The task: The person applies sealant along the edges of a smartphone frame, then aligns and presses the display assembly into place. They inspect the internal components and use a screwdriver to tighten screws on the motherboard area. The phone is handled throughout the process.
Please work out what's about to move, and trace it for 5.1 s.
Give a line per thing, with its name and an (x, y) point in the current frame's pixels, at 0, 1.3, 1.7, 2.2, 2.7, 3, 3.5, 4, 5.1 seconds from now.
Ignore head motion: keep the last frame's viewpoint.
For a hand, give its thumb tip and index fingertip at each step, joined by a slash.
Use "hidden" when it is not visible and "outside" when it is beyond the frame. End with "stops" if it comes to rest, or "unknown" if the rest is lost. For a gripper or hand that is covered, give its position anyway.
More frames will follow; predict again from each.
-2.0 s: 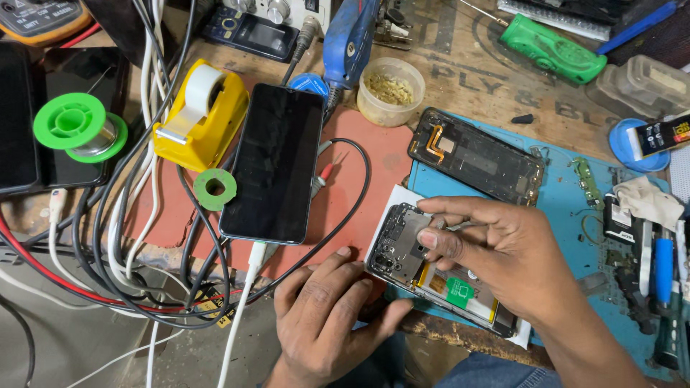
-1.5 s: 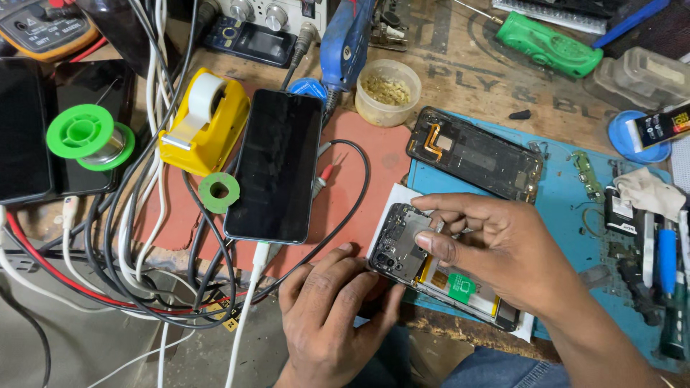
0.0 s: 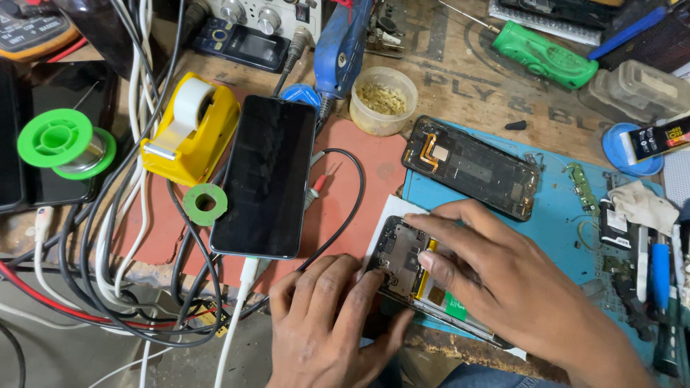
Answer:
opened smartphone with exposed battery: (440, 280) (453, 272) (446, 275) (447, 272) (447, 272) (449, 270) (448, 271) (447, 274) (433, 273)
teal precision screwdriver: (674, 309) outside outside (608, 245) (598, 180) (589, 174) (606, 179) (519, 212) (467, 207)
left hand: (403, 309)/(378, 264) (404, 310)/(408, 255) (392, 317)/(404, 256) (377, 321)/(402, 258) (379, 319)/(405, 256) (385, 317)/(405, 255) (383, 322)/(406, 256) (384, 316)/(406, 261) (408, 326)/(406, 260)
right hand: (418, 265)/(409, 227) outside outside (579, 249)/outside (559, 185)/(664, 152) (551, 186)/(647, 152) (567, 188)/outside (488, 222)/(595, 172) (441, 222)/(537, 170)

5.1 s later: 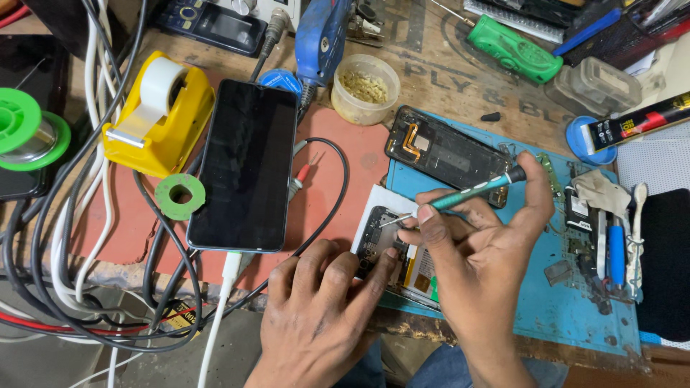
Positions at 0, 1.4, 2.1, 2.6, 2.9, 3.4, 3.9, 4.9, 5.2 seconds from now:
opened smartphone with exposed battery: (418, 265) (420, 272) (424, 271) (427, 271) stops
teal precision screwdriver: (457, 198) (419, 203) (412, 202) (420, 205) (548, 165) (559, 141) (568, 144) (496, 260) (494, 261)
left hand: (393, 319)/(392, 253) (378, 314)/(386, 258) (385, 317)/(386, 262) (376, 315)/(387, 260) (374, 309)/(393, 256) (360, 318)/(392, 251) (362, 319)/(392, 254) (396, 317)/(394, 254) (398, 318)/(395, 253)
right hand: (427, 214)/(519, 162) (399, 222)/(461, 158) (397, 225)/(457, 153) (401, 230)/(462, 159) (504, 184)/(626, 126) (534, 154)/(623, 111) (539, 157)/(640, 113) (465, 271)/(556, 238) (464, 271)/(553, 236)

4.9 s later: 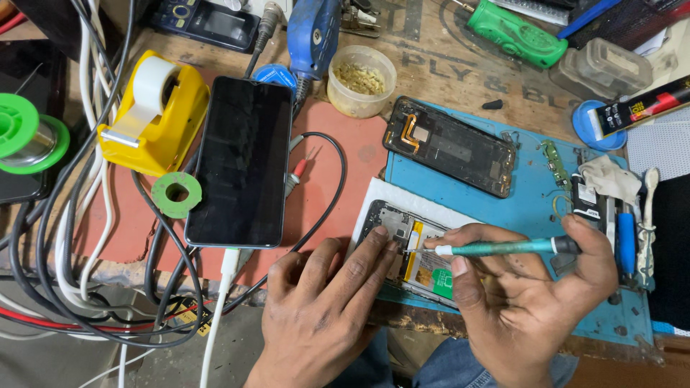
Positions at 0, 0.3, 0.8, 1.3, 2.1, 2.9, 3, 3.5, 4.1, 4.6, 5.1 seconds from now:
teal precision screwdriver: (494, 248) (490, 249) (497, 246) (496, 244) (483, 247) (454, 236) (452, 235) (454, 235) stops
left hand: (394, 308)/(389, 244) (396, 308)/(390, 243) (382, 303)/(397, 244) (385, 307)/(393, 248) (382, 309)/(386, 256) (364, 303)/(379, 261) (365, 303)/(380, 262) (371, 315)/(383, 260) stops
right hand: (462, 260)/(554, 223) (461, 259)/(551, 220) (465, 258)/(566, 222) (467, 256)/(581, 223) (450, 260)/(559, 223) (440, 255)/(512, 196) (436, 262)/(504, 199) (435, 255)/(506, 186) (435, 252)/(517, 183) (428, 254)/(517, 190) (428, 258)/(520, 195)

